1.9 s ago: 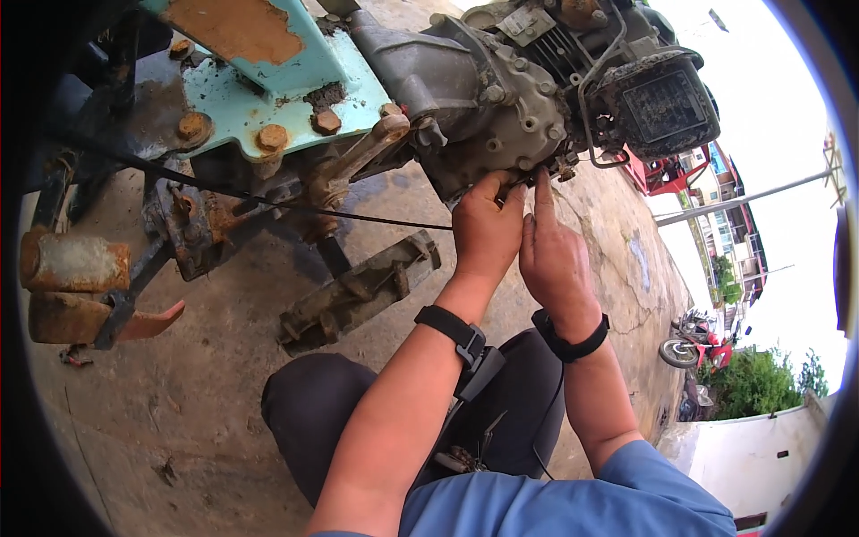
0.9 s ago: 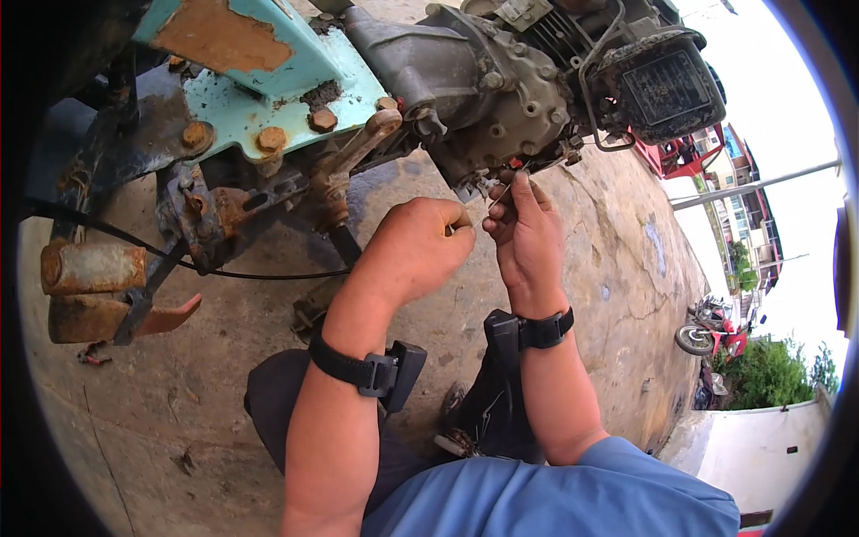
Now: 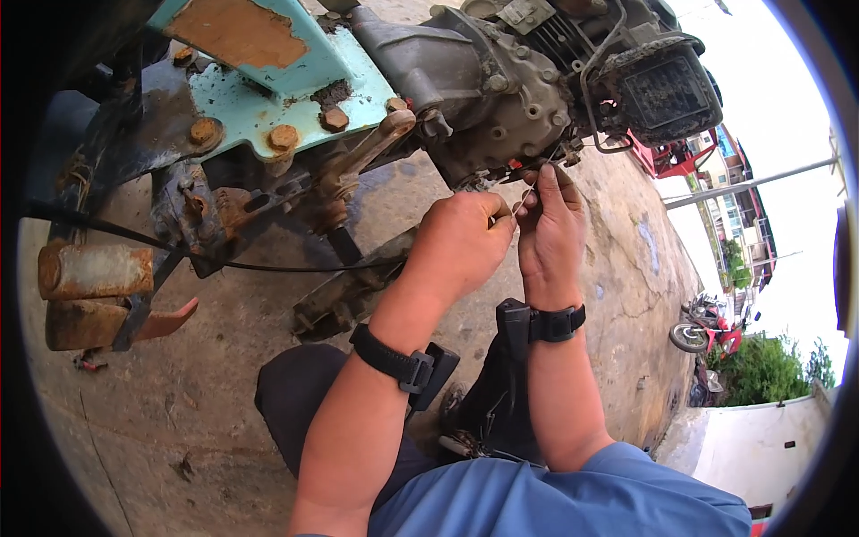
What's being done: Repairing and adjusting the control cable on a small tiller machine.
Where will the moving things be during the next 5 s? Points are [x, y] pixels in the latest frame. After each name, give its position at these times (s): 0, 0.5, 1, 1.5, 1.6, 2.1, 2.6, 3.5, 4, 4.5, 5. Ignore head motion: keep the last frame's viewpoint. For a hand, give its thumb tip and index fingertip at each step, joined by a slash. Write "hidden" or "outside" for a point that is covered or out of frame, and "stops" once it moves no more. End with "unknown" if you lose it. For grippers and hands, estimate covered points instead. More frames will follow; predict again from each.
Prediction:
left hand: [508, 224]/[499, 223] [521, 249]/[508, 257] [514, 232]/[507, 236] [515, 287]/[503, 290] [519, 276]/[508, 279] [517, 242]/[506, 247] [509, 259]/[497, 263] [518, 257]/[503, 262] [510, 193]/[497, 200] [488, 231]/[472, 237] [508, 232]/[495, 235]
right hand: [548, 170]/[539, 166] [546, 185]/[536, 183] [547, 175]/[537, 171] [538, 221]/[529, 209] [545, 207]/[532, 201] [543, 177]/[529, 171] [553, 186]/[537, 186] [549, 186]/[532, 186] [541, 164]/[529, 158] [529, 176]/[514, 173] [534, 181]/[522, 171]

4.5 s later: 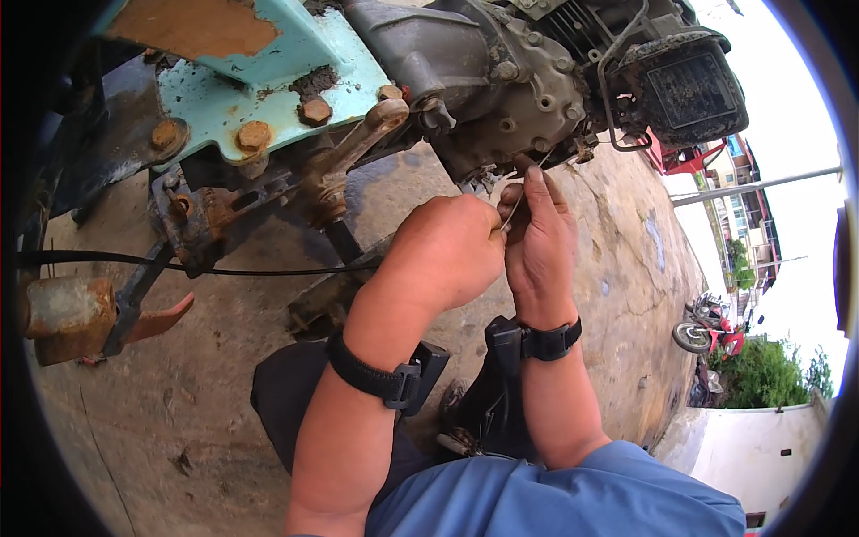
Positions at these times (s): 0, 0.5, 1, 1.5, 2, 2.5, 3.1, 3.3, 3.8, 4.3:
black control cable with steel inner wire: [262, 273] [264, 262] [268, 265] [257, 273] [255, 273] [258, 270] [292, 255] [321, 226] [331, 257] [366, 259]
left hand: [494, 231]/[477, 236] [515, 233]/[501, 235] [524, 289]/[508, 291] [510, 247]/[486, 248] [498, 244]/[482, 245] [510, 273]/[492, 277] [573, 247]/[557, 237] [569, 182]/[551, 144] [482, 225]/[462, 214] [567, 154]/[565, 143]
right hand: [540, 173]/[523, 168] [545, 178]/[532, 167] [561, 203]/[534, 199] [543, 185]/[521, 184] [540, 170]/[523, 166] [528, 219]/[539, 186] [608, 241]/[621, 226] [632, 245]/[650, 234] [639, 202]/[644, 185] [637, 209]/[640, 193]

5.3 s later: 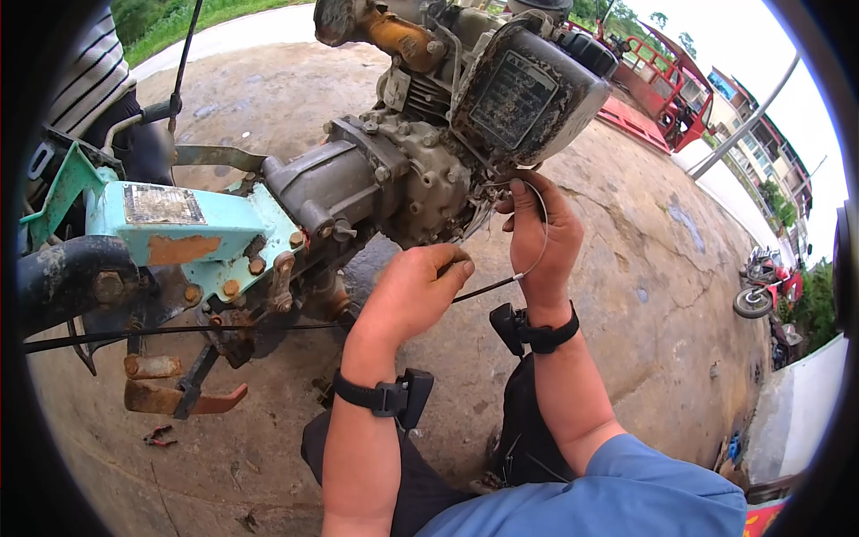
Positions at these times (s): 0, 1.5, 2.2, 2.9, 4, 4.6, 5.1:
black control cable with steel inner wire: [289, 326] [267, 338] [271, 329] [271, 319] [280, 313] [290, 317] [288, 314]
left hand: [466, 268]/[461, 265] [450, 214]/[453, 207] [430, 219]/[436, 229] [447, 202]/[443, 221] [443, 204]/[425, 218] [439, 199]/[428, 209] [438, 195]/[422, 189]
right hand: [514, 185]/[511, 174] [491, 179]/[498, 184] [486, 182]/[492, 175] [475, 227]/[480, 221] [491, 235]/[472, 221] [484, 223]/[482, 217] [478, 222]/[477, 219]

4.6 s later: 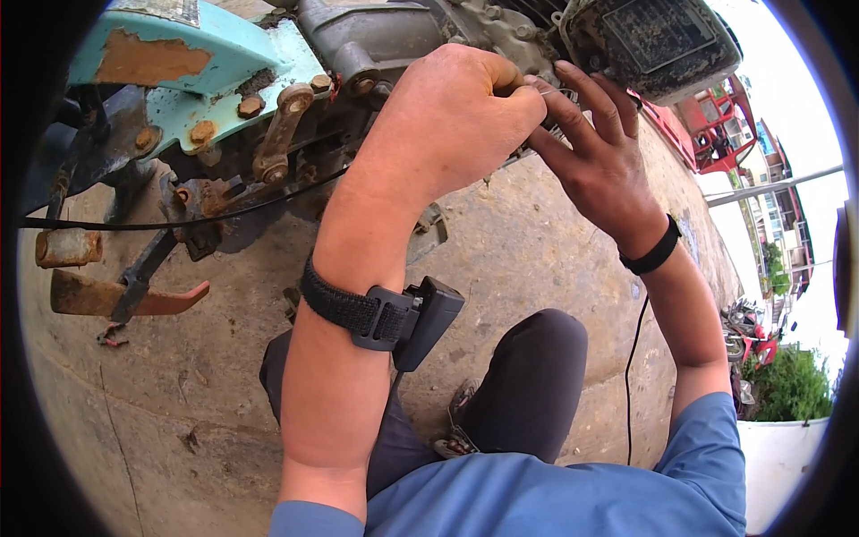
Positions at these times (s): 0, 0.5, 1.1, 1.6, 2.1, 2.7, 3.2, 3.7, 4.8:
black control cable with steel inner wire: [275, 201] [273, 197] [274, 198] [267, 208] [254, 215] [243, 221] [205, 215] [190, 186] [261, 148]
left hand: [526, 95]/[500, 106] [525, 90]/[496, 82] [518, 91]/[491, 79] [495, 110]/[480, 97] [472, 124]/[460, 105] [474, 118]/[458, 103] [507, 96]/[484, 83] [536, 48]/[522, 38] [493, 158]/[492, 170]
right hand: [550, 149]/[551, 142] [545, 146]/[545, 141] [544, 145]/[545, 141] [538, 149]/[541, 146] [539, 155]/[534, 148] [494, 165]/[487, 166] [463, 191]/[471, 197] [438, 212]/[447, 212] [470, 219]/[474, 221]

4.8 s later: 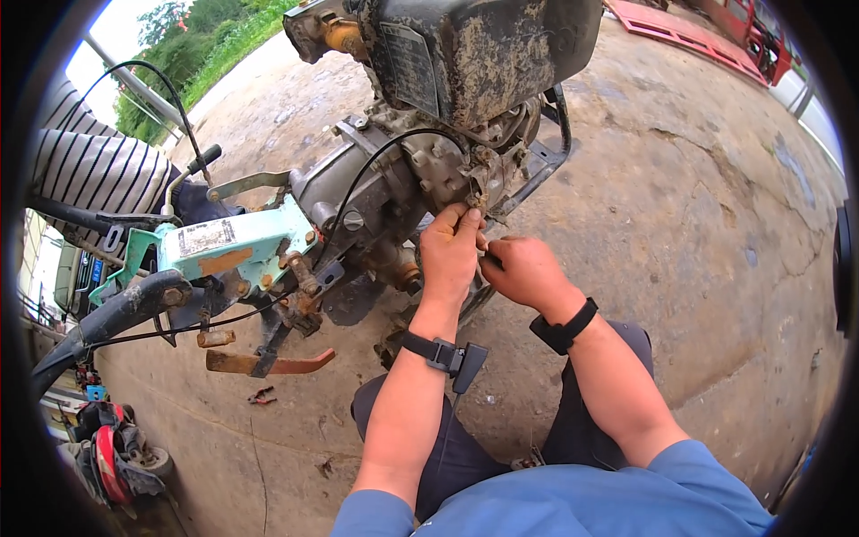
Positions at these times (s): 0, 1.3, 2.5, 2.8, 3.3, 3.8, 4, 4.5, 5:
black control cable with steel inner wire: [311, 268] [352, 243] [345, 258] [297, 285] [306, 350] [245, 159] [243, 198] [279, 141] [293, 116]
left hand: [476, 210]/[483, 218] [487, 205]/[488, 198] [494, 208]/[495, 208] [500, 203]/[495, 196] [491, 205]/[492, 203] [504, 221]/[511, 211] [518, 233]/[523, 222] [523, 230]/[528, 218] [534, 248]/[539, 234]

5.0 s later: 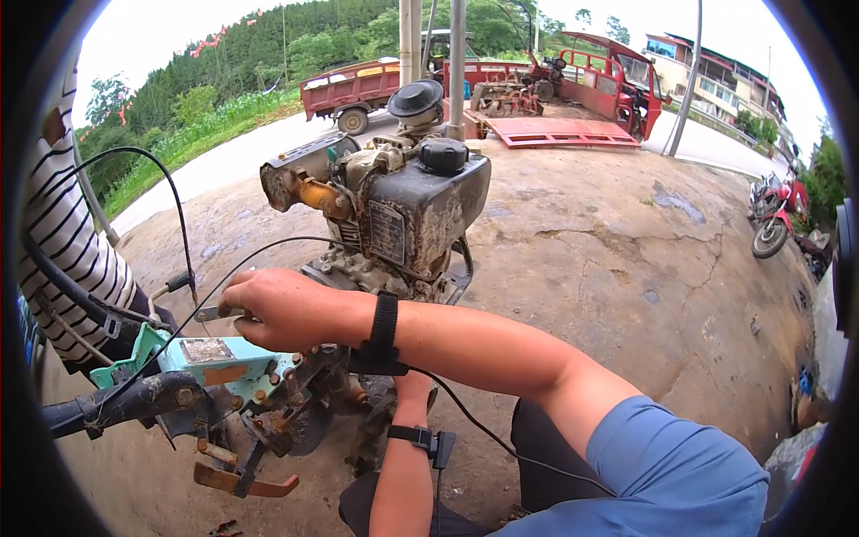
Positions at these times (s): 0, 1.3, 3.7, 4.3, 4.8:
black control cable with steel inner wire: [248, 256] [227, 264] hidden hidden [209, 287]
left hand: [460, 355]/[461, 344] [407, 327]/[412, 331] [423, 317]/[425, 324] [423, 315]/[426, 322] [418, 332]/[421, 342]

